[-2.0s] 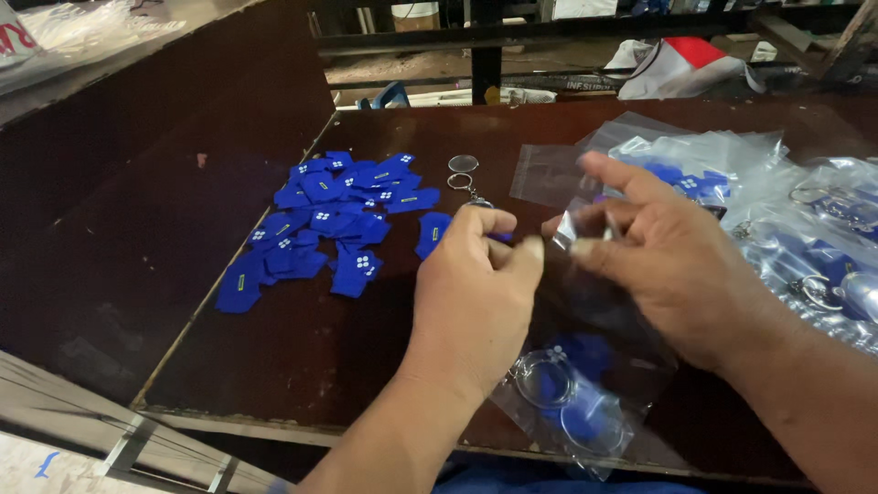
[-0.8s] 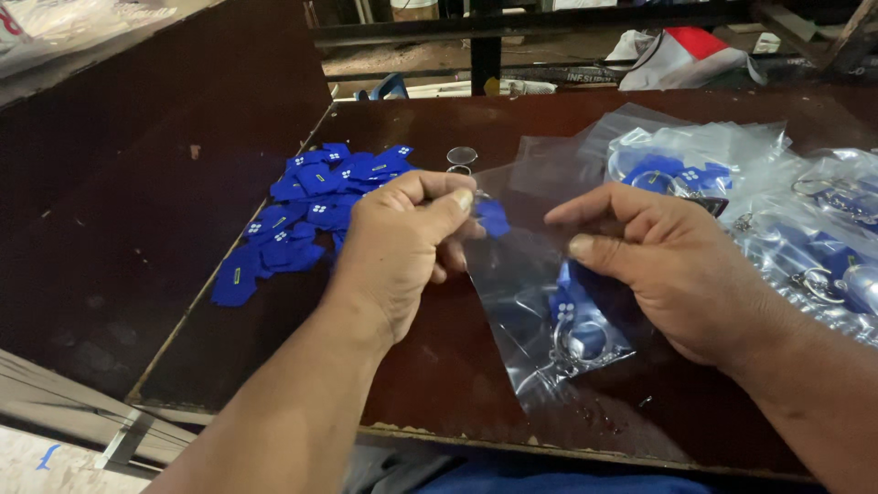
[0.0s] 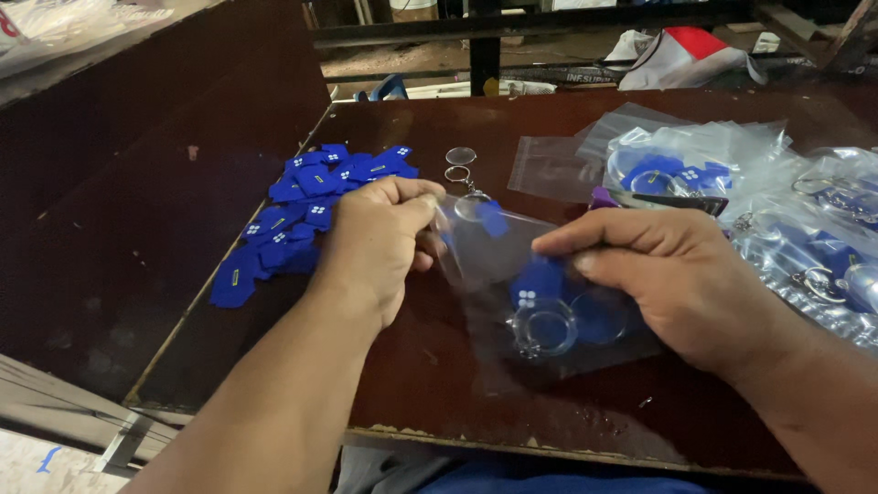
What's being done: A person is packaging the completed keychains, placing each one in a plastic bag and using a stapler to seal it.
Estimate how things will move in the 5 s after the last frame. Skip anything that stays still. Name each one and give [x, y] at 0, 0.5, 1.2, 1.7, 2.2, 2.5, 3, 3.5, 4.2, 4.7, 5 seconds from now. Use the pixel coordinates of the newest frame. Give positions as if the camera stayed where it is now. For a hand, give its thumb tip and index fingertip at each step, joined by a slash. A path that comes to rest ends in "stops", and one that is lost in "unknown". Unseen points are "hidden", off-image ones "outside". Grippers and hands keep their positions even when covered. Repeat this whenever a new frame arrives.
clear plastic bag with keychain and blue pieces: [549, 299] [550, 262] [572, 338] [574, 336] [574, 343] [574, 341] [576, 342] [573, 349] [575, 337] [540, 296] [536, 301]
left hand: [427, 203]/[443, 196] [504, 201]/[497, 226] [562, 283]/[552, 287] [561, 252]/[546, 279] [560, 272]/[549, 291] [567, 269]/[549, 285] [585, 222]/[539, 280] [581, 273]/[545, 296] [566, 258]/[545, 282] [508, 222]/[484, 263] [520, 183]/[525, 241]
right hand: [577, 260]/[537, 248] [597, 222]/[558, 209] [574, 209]/[568, 224] [592, 197]/[579, 211] [608, 182]/[613, 200] [615, 179]/[604, 199] [607, 193]/[594, 195] [605, 206]/[592, 188] [620, 177]/[595, 196] [570, 240]/[545, 180] [562, 249]/[519, 205]

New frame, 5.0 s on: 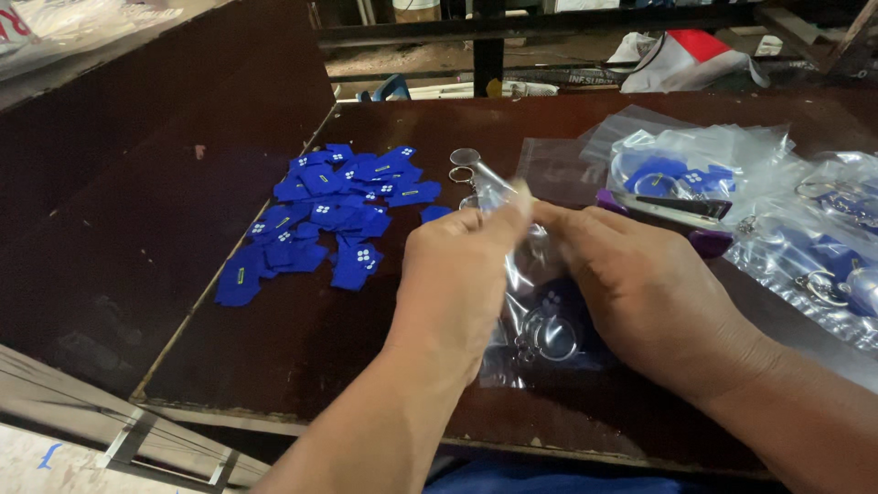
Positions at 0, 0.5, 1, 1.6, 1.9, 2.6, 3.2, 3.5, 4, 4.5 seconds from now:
clear plastic bag with keychain and blue pieces: [542, 302] [576, 310] [582, 306] [602, 318] [583, 318] [570, 333] [590, 318] [583, 324] [570, 319] [560, 295]
purple stapler: [668, 220] [668, 220] [668, 220] [668, 220] [668, 220] [668, 220] [668, 220] [668, 220] [668, 220] [624, 193]
left hand: [527, 184]/[531, 242] [556, 231]/[557, 251] [542, 250]/[547, 259] [546, 255]/[593, 245] [532, 255]/[568, 247] [541, 254]/[532, 290] [545, 250]/[555, 229] [539, 251]/[552, 239] [542, 247]/[542, 266] [515, 240]/[515, 266]
right hand: [568, 250]/[525, 206] [587, 222]/[578, 232] [580, 233]/[570, 233] [603, 243]/[606, 220] [606, 224]/[579, 233] [561, 256]/[552, 255] [582, 243]/[569, 233] [607, 253]/[575, 247] [591, 245]/[567, 251] [610, 200]/[645, 206]

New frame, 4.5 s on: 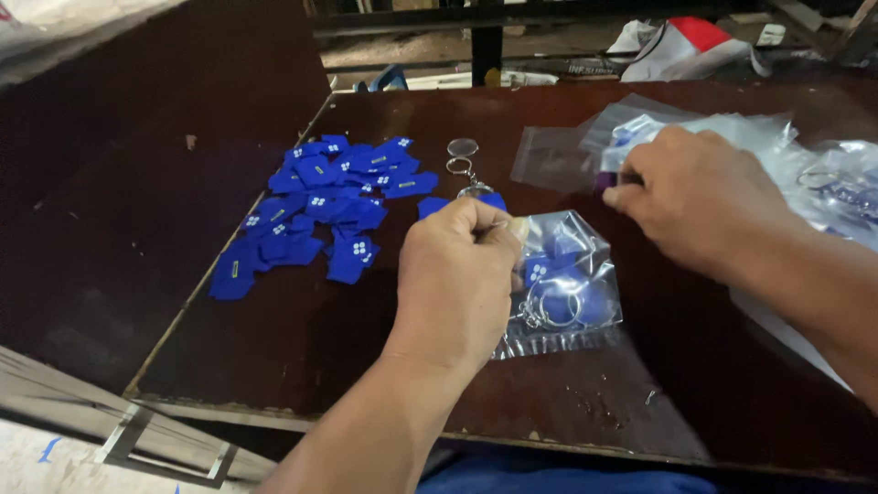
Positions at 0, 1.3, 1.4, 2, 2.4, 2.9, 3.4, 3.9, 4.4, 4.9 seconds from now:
clear plastic bag with keychain and blue pieces: [560, 285] [606, 301] [616, 310] [631, 316] [619, 317] [551, 287] [719, 237] [718, 302] stops
purple stapler: [624, 182] [605, 158] [607, 164] [620, 177] [624, 192] [626, 247] [590, 256] stops
left hand: [514, 231]/[514, 257] [581, 227]/[582, 224] [598, 240]/[592, 253] [595, 265]/[598, 264] [569, 263]/[579, 273] [520, 232]/[520, 238] [530, 225]/[524, 212] [554, 253]/[554, 245] [554, 262]/[553, 261] [555, 264]/[559, 262]
right hand: [610, 190]/[646, 197] [661, 57]/[587, 137] [659, 64]/[592, 150] [668, 85]/[605, 162] [662, 99]/[620, 181] [631, 160]/[618, 159] [694, 153]/[675, 178] [561, 175]/[562, 149] [580, 168]/[594, 168] [565, 176]/[574, 161]

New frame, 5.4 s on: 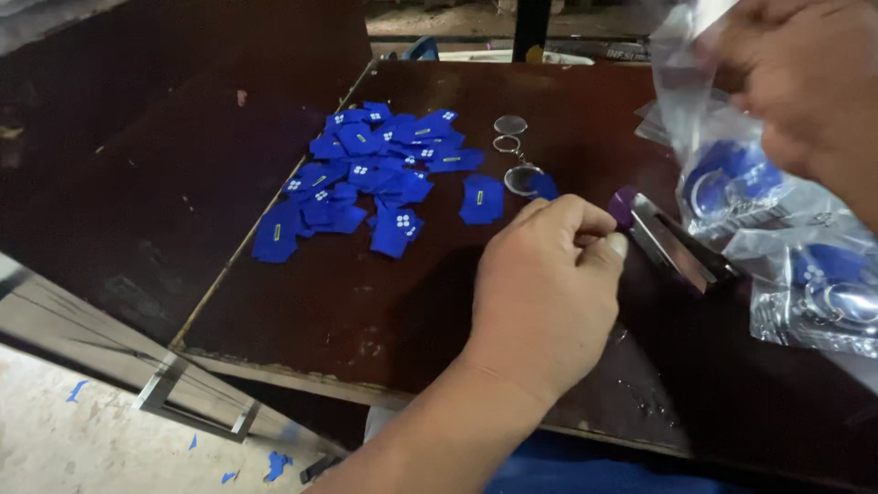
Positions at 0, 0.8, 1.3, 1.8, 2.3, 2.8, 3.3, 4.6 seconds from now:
empty clear plastic bag: [686, 89] [628, 169] [643, 301] [655, 358] [578, 231] [553, 260] [571, 283] [508, 263]
clear round keychain with metal ring: [519, 166] [519, 166] [519, 166] [519, 166] [519, 166] [519, 166] [519, 166] [533, 195]
left hand: [611, 243]/[615, 238] [565, 185]/[571, 195] [593, 224]/[578, 235] [589, 220]/[556, 237] [543, 201]/[549, 216] [569, 186]/[560, 206] [565, 198]/[528, 234] [462, 221]/[479, 218]
right hand: [696, 33]/[717, 39] outside/[818, 52] [594, 247]/[559, 197] [578, 229]/[577, 218] [637, 144]/[640, 158] [620, 169]/[608, 169] [620, 178]/[626, 177] [546, 203]/[550, 177]

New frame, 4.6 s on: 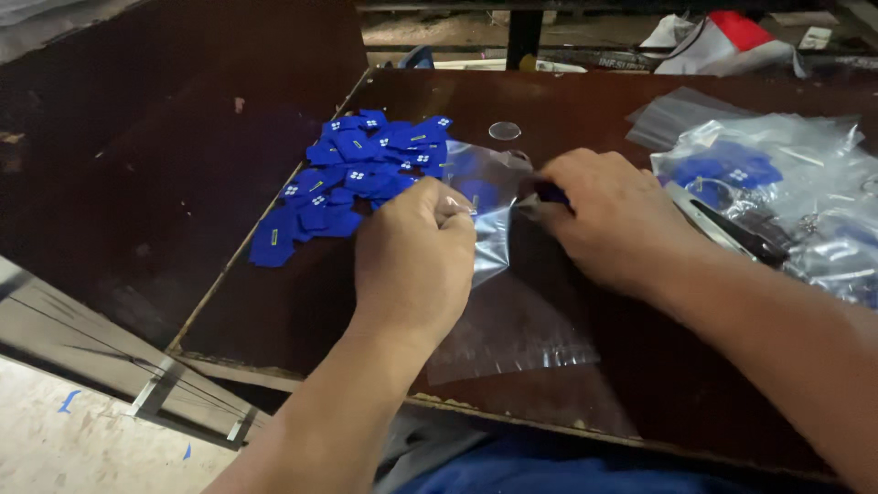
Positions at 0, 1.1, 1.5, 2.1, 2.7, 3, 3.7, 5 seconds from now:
empty clear plastic bag: [505, 268] [515, 266] [585, 263] [593, 255] [583, 261] [588, 268] [592, 271] [605, 276]
clear round keychain with metal ring: [528, 200] [637, 216] [688, 202] [767, 153] [738, 99] [719, 171] [711, 170] [682, 189]
small blue shirt-shaped cutout: hidden [691, 259] [715, 295] stops
left hand: [459, 226]/[475, 223] [472, 212]/[484, 229] [539, 196]/[552, 195] [547, 176]/[555, 199] [536, 188]/[547, 182] [550, 190]/[556, 194] stops
right hand: [541, 208]/[545, 183] [665, 190]/[647, 200] [680, 203]/[668, 170] [713, 155]/[698, 138] [713, 102]/[677, 96] [708, 164]/[702, 129] [695, 174]/[693, 170] [690, 185]/[686, 179]

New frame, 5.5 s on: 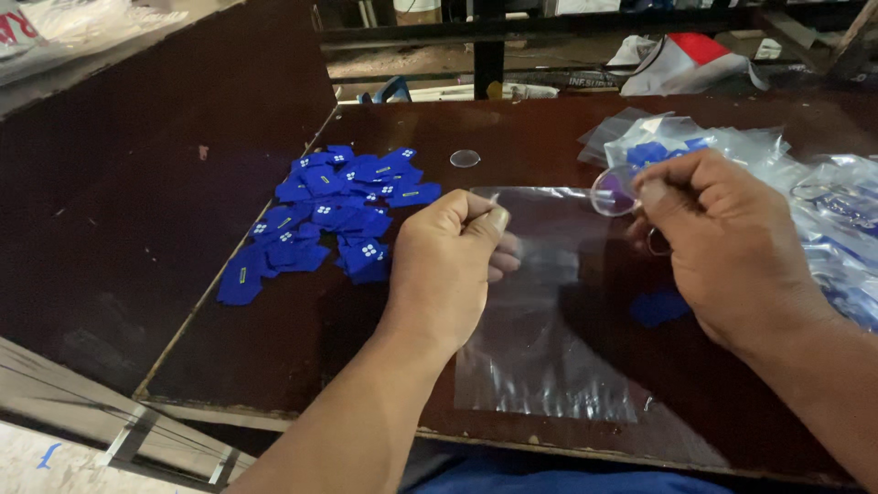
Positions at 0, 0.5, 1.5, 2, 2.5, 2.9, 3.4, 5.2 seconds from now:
empty clear plastic bag: [545, 302] [541, 305] [538, 295] [525, 293] [525, 279] [524, 287] [522, 290] [539, 278]
clear round keychain with metal ring: [621, 199] [561, 179] [557, 166] [543, 199] [541, 225] [567, 229] [579, 235] hidden
left hand: [502, 214]/[508, 228] [502, 212]/[511, 225] [504, 203]/[504, 209] [505, 202]/[510, 209] [467, 196]/[473, 197] [477, 198]/[484, 196] [481, 201]/[486, 202] [493, 197]/[495, 196]
right hand: [645, 188]/[634, 187] [578, 159]/[569, 162] [576, 138]/[568, 145] [566, 176]/[555, 178] [565, 228]/[532, 235] [578, 246]/[552, 209] [571, 245]/[579, 226] [634, 55]/[631, 62]

